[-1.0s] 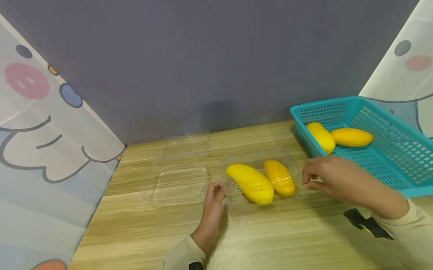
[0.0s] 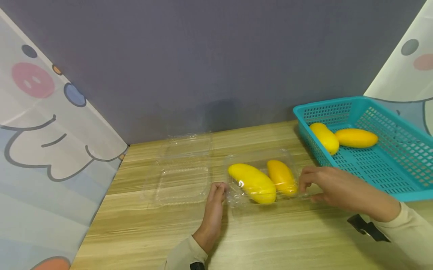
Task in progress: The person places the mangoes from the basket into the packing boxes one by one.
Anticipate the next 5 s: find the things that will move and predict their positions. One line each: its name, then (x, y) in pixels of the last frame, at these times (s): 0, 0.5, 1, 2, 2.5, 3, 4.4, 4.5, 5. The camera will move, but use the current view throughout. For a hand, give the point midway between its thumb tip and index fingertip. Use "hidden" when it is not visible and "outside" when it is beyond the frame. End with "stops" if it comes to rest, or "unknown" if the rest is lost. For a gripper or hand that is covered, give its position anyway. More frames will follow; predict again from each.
left hand: (225, 190) (229, 199) (228, 197) (229, 204) (229, 203) (227, 201) stops
right hand: (311, 203) (312, 204) (308, 204) (309, 186) (301, 184) (298, 176) (298, 192) stops

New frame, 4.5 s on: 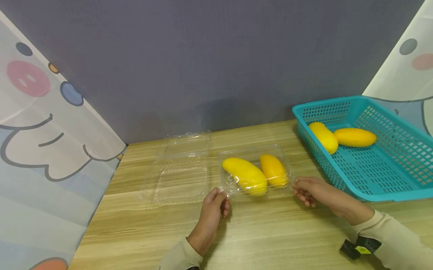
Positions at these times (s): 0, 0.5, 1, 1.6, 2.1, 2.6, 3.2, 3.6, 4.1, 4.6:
right hand: (297, 191) (297, 190) (298, 190) (297, 188) (298, 190) (301, 191) (299, 189) (297, 187) (279, 181) (265, 188)

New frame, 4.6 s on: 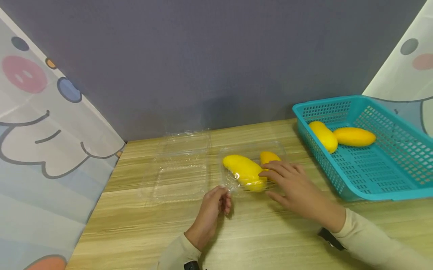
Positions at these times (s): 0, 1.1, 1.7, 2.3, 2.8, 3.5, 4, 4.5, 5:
clear plastic clamshell box: (256, 169) (256, 169) (256, 169) (256, 169) (256, 165) (259, 152) (261, 144) (261, 138) (260, 134)
clear plastic clamshell box: (182, 167) (182, 167) (182, 167) (183, 168) (184, 168) (186, 168) (188, 170) (194, 172) (200, 174)
left hand: (229, 197) (158, 194) (127, 189) (137, 188) (137, 188) (143, 189) (149, 190) (154, 191) (159, 193)
right hand: (265, 187) (263, 188) (262, 189) (261, 186) (264, 181) (267, 167) (268, 157) (268, 149) (268, 143)

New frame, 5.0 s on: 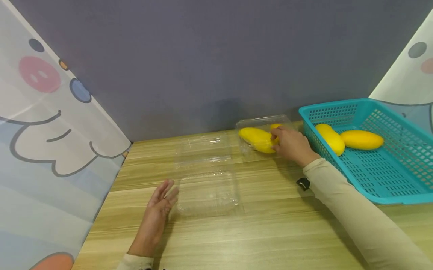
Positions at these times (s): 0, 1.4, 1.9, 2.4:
left hand: (165, 193) (174, 194) (175, 193) unknown
right hand: (274, 145) (271, 136) (271, 136) unknown

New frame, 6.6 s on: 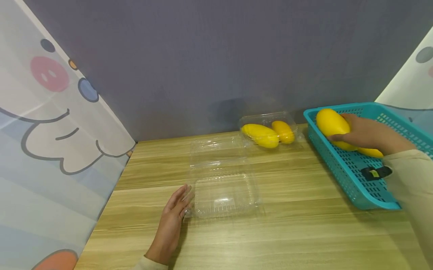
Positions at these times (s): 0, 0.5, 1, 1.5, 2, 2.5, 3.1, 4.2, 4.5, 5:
large yellow mango: hidden (336, 129) (339, 129) (337, 130) (312, 138) (288, 145) (264, 157) (233, 174) (231, 176) (226, 182)

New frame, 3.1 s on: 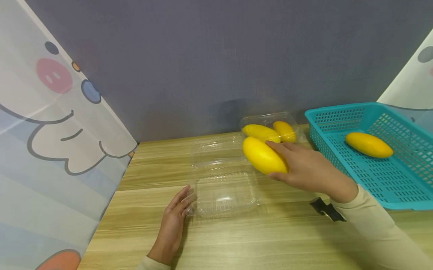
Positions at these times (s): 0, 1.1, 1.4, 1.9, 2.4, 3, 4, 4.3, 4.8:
large yellow mango: (265, 157) (235, 174) (232, 177) (228, 182) (225, 184) (223, 188) (223, 190) (221, 191) (218, 192)
right hand: (269, 160) (238, 178) (234, 180) (230, 185) (227, 189) (222, 192) (231, 194) (228, 195) (225, 195)

